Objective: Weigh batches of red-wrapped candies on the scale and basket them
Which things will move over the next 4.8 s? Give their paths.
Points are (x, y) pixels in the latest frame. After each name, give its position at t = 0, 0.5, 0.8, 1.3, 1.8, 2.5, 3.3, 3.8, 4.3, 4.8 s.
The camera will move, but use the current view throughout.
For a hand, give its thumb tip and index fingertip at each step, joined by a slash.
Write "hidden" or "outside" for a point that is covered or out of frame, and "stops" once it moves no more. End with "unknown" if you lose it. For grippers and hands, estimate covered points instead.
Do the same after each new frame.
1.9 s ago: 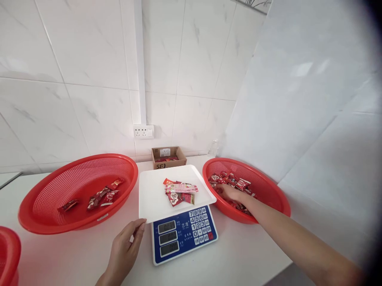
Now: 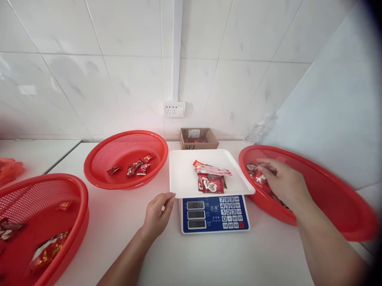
small red-wrapped candy: (261, 178) (272, 183) (275, 184) (277, 184) (278, 181) (268, 169) (200, 172) hidden hidden hidden
right hand: (262, 167)/(256, 161) (272, 171)/(268, 165) (277, 172)/(271, 165) (282, 173)/(275, 168) (286, 170)/(278, 167) (269, 167)/(268, 161) (198, 175)/(194, 163) unknown

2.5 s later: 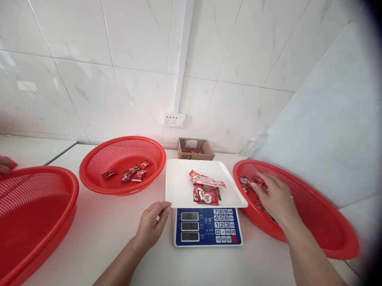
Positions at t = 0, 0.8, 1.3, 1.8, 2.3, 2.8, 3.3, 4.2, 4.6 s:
small red-wrapped candy: (260, 184) (196, 183) hidden hidden hidden hidden hidden hidden hidden
small red candy packet: hidden hidden hidden hidden (224, 178) (208, 191) (210, 198) stops
left hand: (167, 209)/(171, 206) (168, 209)/(171, 207) (171, 210)/(172, 207) (170, 210)/(171, 206) (168, 209)/(172, 206) (169, 210)/(172, 207) (167, 209)/(171, 207) (184, 212)/(187, 208) (220, 221)/(218, 200)
right hand: (261, 182)/(260, 176) (195, 185)/(191, 173) unknown

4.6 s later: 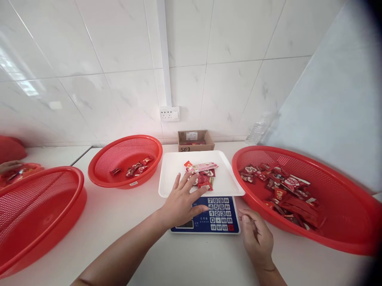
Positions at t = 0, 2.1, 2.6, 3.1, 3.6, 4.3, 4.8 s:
red plastic basket: (37, 216) (19, 189) (114, 159) (120, 159) stops
bunch of red and pink wrapped candies: (201, 175) (201, 175) (201, 175) (201, 175) (201, 175) (198, 166) (138, 143)
left hand: (207, 209)/(207, 189) (81, 189)/(84, 174) (91, 178)/(107, 169) (98, 204)/(108, 174) (181, 193)/(182, 167) (205, 167)/(204, 162) (141, 135)/(142, 135)

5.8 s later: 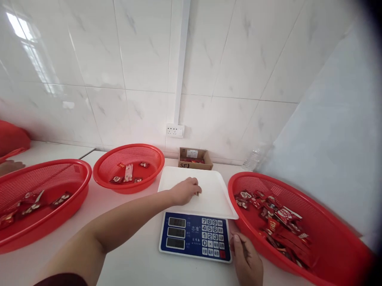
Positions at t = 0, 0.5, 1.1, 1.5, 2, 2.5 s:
handful of red-wrapped candies: hidden hidden hidden hidden (256, 204) (242, 182)
left hand: (193, 192)/(199, 193) (150, 189)/(149, 182) (148, 207)/(152, 203) stops
right hand: (234, 236)/(230, 236) (259, 229)/(253, 222) (264, 203)/(266, 198) (261, 218)/(268, 206) (250, 216)/(249, 203) (244, 183)/(245, 180)

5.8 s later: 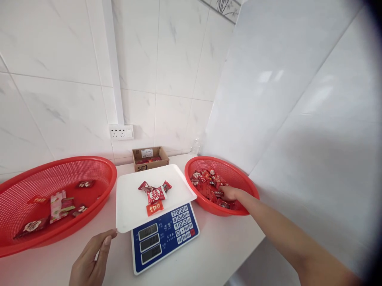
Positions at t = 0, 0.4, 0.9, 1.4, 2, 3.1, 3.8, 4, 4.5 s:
dark red wrapped candies: (220, 193) (220, 189) (205, 164) (162, 176) (166, 190) (157, 199) stops
red and white wrapped candy: hidden hidden hidden (169, 195) (169, 195) (160, 195) (194, 216) (207, 224) (191, 209)
right hand: (221, 202)/(217, 193) (226, 196)/(221, 190) (205, 170)/(204, 164) (167, 181)/(166, 173) (171, 191)/(173, 183) (146, 189)/(144, 188) unknown

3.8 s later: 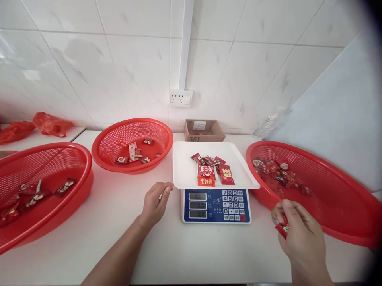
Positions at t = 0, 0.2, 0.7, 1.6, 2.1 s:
red and white wrapped candy: (256, 203) (276, 219) (251, 195) (264, 187) hidden

